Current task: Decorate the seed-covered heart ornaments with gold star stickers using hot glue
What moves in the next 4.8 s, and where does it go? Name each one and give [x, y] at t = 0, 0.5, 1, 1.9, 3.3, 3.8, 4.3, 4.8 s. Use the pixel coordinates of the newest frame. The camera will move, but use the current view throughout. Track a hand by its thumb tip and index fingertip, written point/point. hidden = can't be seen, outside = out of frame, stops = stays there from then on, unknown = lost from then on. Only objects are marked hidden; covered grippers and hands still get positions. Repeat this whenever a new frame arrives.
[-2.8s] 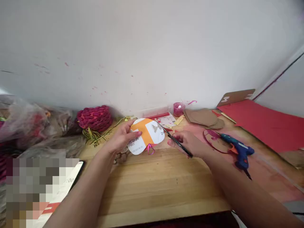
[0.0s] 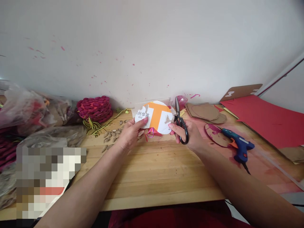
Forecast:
red heart ornament with ribbon loop and printed card back: [154, 117] [142, 108] [148, 115] [149, 116] [147, 114] [148, 115] stops
black-handled scissors: [180, 121] [174, 139] [176, 144] [173, 144] [169, 140] stops
left hand: [150, 119]/[149, 117] [137, 110]/[135, 109] [143, 115]/[142, 113] [143, 117]/[142, 115] [142, 116]/[142, 114] [145, 116]/[144, 115] [145, 117]/[144, 116] [144, 118]/[144, 118]
right hand: [166, 124]/[174, 129] [165, 145]/[180, 141] [165, 147]/[179, 143] [163, 148]/[178, 144] [159, 144]/[173, 146] [159, 145]/[174, 146] stops

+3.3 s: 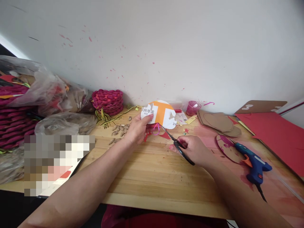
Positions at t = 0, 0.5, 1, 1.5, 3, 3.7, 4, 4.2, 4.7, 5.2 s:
red heart ornament with ribbon loop and printed card back: [159, 114] [161, 116] [161, 116] [160, 117] [160, 117] [160, 117] [160, 118] [160, 117] [159, 113] [172, 117]
black-handled scissors: [178, 145] [178, 146] [178, 145] [177, 144] [177, 145] [178, 145] [178, 145] [178, 145] [178, 143] [187, 139]
left hand: [154, 115]/[154, 113] [157, 116]/[156, 115] [157, 117]/[156, 116] [155, 118]/[155, 118] [156, 118]/[156, 119] [157, 117]/[155, 120] [156, 118]/[156, 120] [156, 118]/[156, 119] [156, 115]/[154, 115] [166, 122]/[164, 122]
right hand: [168, 147]/[181, 151] [168, 148]/[183, 151] [168, 147]/[183, 151] [169, 147]/[184, 151] [169, 146]/[184, 151] [168, 147]/[183, 152] [168, 146]/[183, 152] [168, 147]/[184, 152] [170, 148]/[184, 151] [174, 134]/[177, 139]

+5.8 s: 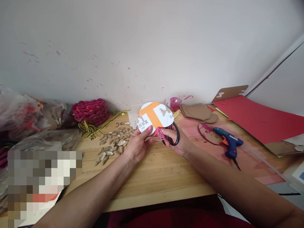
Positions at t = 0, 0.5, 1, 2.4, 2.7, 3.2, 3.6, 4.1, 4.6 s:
red heart ornament with ribbon loop and printed card back: [155, 118] [148, 112] [159, 119] [155, 123] [148, 118] [148, 127] [153, 130] [151, 131] [143, 114]
black-handled scissors: [172, 132] [176, 121] [177, 121] [181, 119] [175, 121] [178, 120] [178, 119] [179, 119] [172, 129]
left hand: [154, 126]/[152, 125] [148, 122]/[144, 121] [154, 125]/[152, 127] [153, 125]/[151, 123] [149, 123]/[145, 121] [147, 126]/[143, 122] [151, 130]/[149, 127] [150, 128]/[150, 122] [142, 117]/[137, 110]
right hand: [160, 130]/[161, 133] [168, 118]/[169, 125] [166, 124]/[168, 122] [166, 120]/[171, 124] [164, 124]/[170, 125] [165, 123]/[167, 125] [169, 120]/[169, 126] [169, 120]/[172, 127] [162, 130]/[171, 135]

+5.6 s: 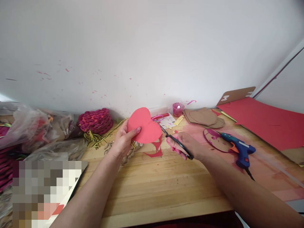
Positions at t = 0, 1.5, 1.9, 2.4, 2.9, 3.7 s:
red heart ornament with ribbon loop and printed card back: [144, 127] [142, 127] [141, 128] [142, 128] [143, 124] [158, 138]
black-handled scissors: [176, 141] [173, 143] [174, 141] [173, 143] [176, 133] [175, 130]
left hand: [142, 127]/[138, 116] [140, 127]/[137, 118] [140, 127]/[137, 119] [141, 128]/[138, 119] [142, 127]/[137, 120] [151, 139]/[152, 139]
right hand: [163, 141]/[174, 149] [162, 144]/[177, 150] [163, 143]/[177, 148] [162, 146]/[176, 150] [165, 132]/[173, 142] [166, 139]/[170, 141]

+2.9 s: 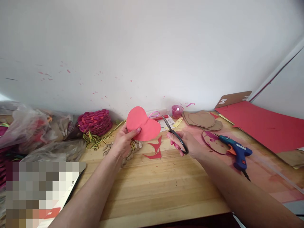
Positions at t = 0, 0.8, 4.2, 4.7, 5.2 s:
red heart ornament with ribbon loop and printed card back: [143, 125] [157, 139] [175, 127] [174, 129] [173, 131]
black-handled scissors: [175, 136] [175, 132] [195, 121] [193, 123] [191, 124]
red paper scraps: [155, 151] hidden [137, 157] [151, 160] [156, 158]
left hand: [142, 128]/[137, 122] [151, 141]/[152, 141] [140, 155]/[136, 156] [151, 159]/[155, 160] [153, 161]/[157, 163]
right hand: [165, 134]/[173, 144] [166, 141]/[169, 143] [188, 122]/[183, 117] unknown

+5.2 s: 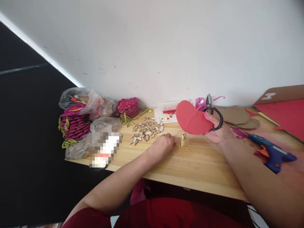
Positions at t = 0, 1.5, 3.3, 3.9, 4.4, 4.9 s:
red heart ornament with ribbon loop and printed card back: [193, 119] [186, 126] [178, 149] stops
black-handled scissors: [212, 114] [200, 118] hidden [217, 122] [241, 115] [239, 118]
red paper scraps: [173, 142] [110, 98] hidden hidden hidden hidden
left hand: [171, 143]/[174, 145] [114, 99]/[114, 99] [166, 155]/[160, 144] [165, 157]/[163, 153] stops
right hand: [203, 113]/[201, 111] [192, 119]/[192, 118] unknown

